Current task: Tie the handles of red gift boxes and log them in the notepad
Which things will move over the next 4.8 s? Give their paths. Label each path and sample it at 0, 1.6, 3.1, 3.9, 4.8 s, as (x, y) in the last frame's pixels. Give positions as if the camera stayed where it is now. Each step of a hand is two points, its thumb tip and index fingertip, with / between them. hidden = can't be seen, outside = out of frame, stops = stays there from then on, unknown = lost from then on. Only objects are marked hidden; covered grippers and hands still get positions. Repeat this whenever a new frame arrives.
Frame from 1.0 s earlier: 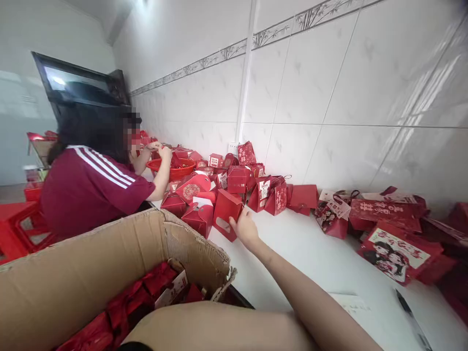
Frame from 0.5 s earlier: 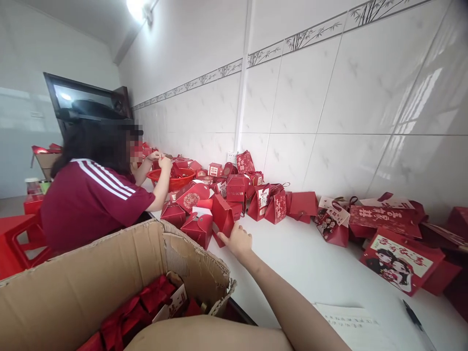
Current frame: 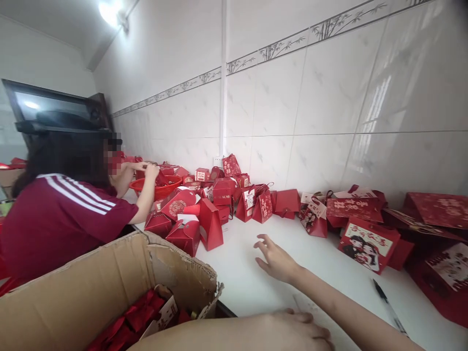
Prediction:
plain red gift box with window: (287, 203) (292, 203) (286, 269) stops
white lined notepad: (322, 320) (348, 306) outside stops
left hand: outside outside/(333, 343) (283, 245)/(283, 247) (283, 242)/(289, 230) (281, 241)/(285, 238)
right hand: (259, 257)/(254, 249) (302, 197)/(298, 200) (302, 251)/(297, 242) (293, 247)/(291, 249) (293, 242)/(287, 241)

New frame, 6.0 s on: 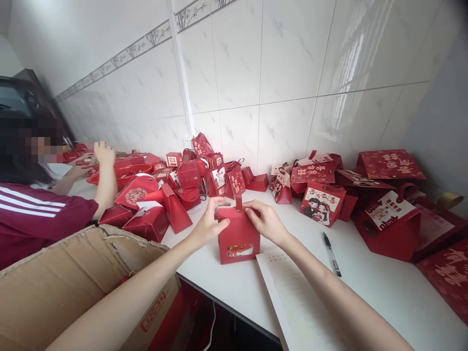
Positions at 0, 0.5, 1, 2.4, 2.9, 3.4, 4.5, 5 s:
plain red gift box with window: (238, 236) (211, 202) (207, 219) outside hidden hidden hidden hidden
black and clear pen: (331, 253) (331, 253) (331, 253) hidden hidden (327, 253) (305, 244) (304, 249)
left hand: (228, 220)/(229, 205) (194, 196)/(201, 201) (177, 208)/(180, 212) outside unknown
right hand: (247, 209)/(239, 211) (258, 216)/(254, 213) (257, 240)/(257, 238) unknown

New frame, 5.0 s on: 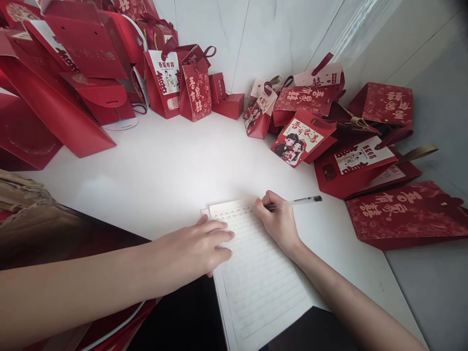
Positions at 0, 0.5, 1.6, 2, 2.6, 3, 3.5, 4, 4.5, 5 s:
red gift box with cartoon wedding couple: (300, 139) (300, 139) (300, 139) (290, 143) (189, 177) (172, 195) (178, 194) (180, 195) stops
left hand: (209, 257)/(217, 263) (208, 255)/(219, 262) (206, 266)/(227, 247) (210, 264)/(229, 239) (172, 142)/(149, 95) (173, 152)/(175, 145) (166, 155)/(188, 134) (171, 153)/(189, 135) stops
right hand: (259, 202)/(269, 213) (261, 203)/(271, 211) (306, 165)/(308, 150) (322, 119)/(320, 120) (209, 80)/(217, 67) (186, 128)/(190, 137) (192, 158)/(186, 135) (192, 156)/(190, 149) (194, 155)/(188, 154) (194, 158)/(186, 152)

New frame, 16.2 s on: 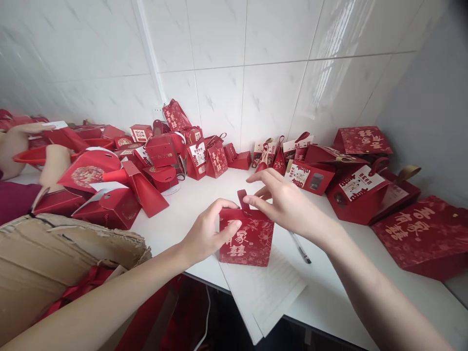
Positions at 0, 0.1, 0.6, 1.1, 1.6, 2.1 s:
left hand: (237, 222)/(235, 213) (239, 223)/(231, 213) (242, 215)/(251, 204) (241, 218)/(257, 202) stops
right hand: (248, 201)/(247, 191) (255, 211)/(257, 205) (259, 217)/(259, 227) (267, 219)/(264, 227) (255, 219)/(258, 228) (247, 218)/(245, 223)

